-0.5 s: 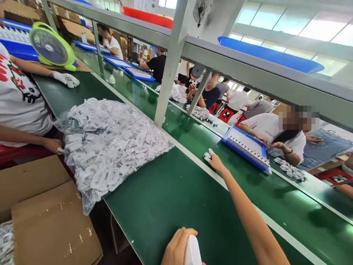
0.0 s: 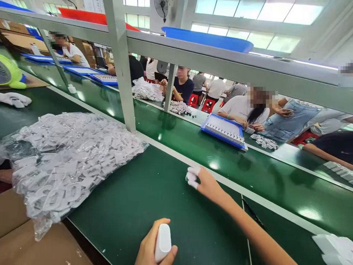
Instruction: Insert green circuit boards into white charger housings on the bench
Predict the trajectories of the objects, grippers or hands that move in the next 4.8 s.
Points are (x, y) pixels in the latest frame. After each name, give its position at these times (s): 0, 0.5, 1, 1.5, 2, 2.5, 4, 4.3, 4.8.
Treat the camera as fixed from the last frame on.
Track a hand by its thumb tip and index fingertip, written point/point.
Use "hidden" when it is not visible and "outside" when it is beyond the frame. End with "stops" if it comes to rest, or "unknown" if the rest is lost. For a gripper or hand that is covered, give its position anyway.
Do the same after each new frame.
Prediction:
white charger housing: (166, 240) (156, 238) (159, 244) (163, 248) (161, 247) (157, 236) (291, 237) (297, 246) (291, 240)
green circuit board: (190, 179) (205, 234) (213, 235) (212, 233) (213, 231) (211, 226) outside outside outside
right hand: (189, 179)/(188, 178) (209, 236)/(207, 230) (218, 239)/(208, 228) (213, 235)/(201, 217) (214, 229)/(210, 225) (218, 247)/(210, 214) unknown

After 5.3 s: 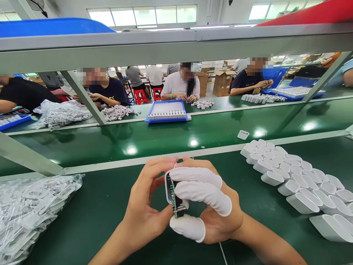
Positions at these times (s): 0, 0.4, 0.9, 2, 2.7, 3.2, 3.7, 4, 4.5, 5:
white charger housing: (172, 188) (172, 183) (177, 181) (177, 182) (178, 185) (178, 183) (169, 186) (169, 208) (166, 201) (163, 196)
green circuit board: (176, 196) (174, 186) (176, 185) (180, 184) (179, 187) (179, 185) (172, 186) (174, 207) (176, 200) (171, 195)
left hand: (180, 193)/(178, 166) (180, 189)/(175, 163) (179, 185)/(174, 171) (173, 180)/(175, 173) (174, 181)/(178, 178) (175, 180)/(178, 176) (174, 189)/(170, 169) (175, 216)/(174, 182) (173, 206)/(175, 180) (168, 196)/(166, 176)
right hand: (167, 217)/(175, 198) (168, 203)/(170, 186) (165, 202)/(169, 160) (185, 170)/(182, 180) (183, 179)/(177, 183) (178, 179)/(174, 181) (187, 181)/(177, 184) (189, 203)/(187, 219) (190, 200)/(187, 219) (184, 199)/(180, 216)

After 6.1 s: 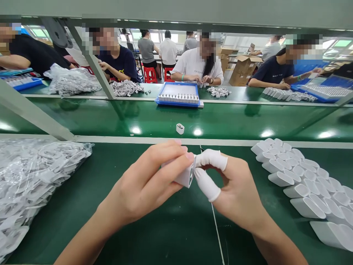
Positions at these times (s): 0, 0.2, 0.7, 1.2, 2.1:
white charger housing: (184, 172) (190, 174) (191, 173) (191, 173) (179, 174)
left hand: (181, 172)/(192, 159) (183, 174)/(196, 163) (190, 172)/(201, 160) (187, 169)/(201, 161) (183, 177)/(190, 155)
right hand: (199, 167)/(192, 172) (202, 165)/(193, 172) (206, 161)/(199, 171) (199, 167)/(194, 170) (194, 181)/(197, 195)

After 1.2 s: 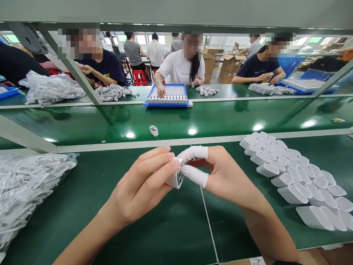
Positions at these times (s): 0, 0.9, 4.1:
white charger housing: (175, 174) (162, 178) (136, 182)
green circuit board: (179, 176) (170, 177) hidden
left hand: (171, 171)/(180, 163) (165, 180)/(167, 158) outside
right hand: (183, 168)/(176, 172) (177, 183)/(180, 197) (271, 253)/(253, 242)

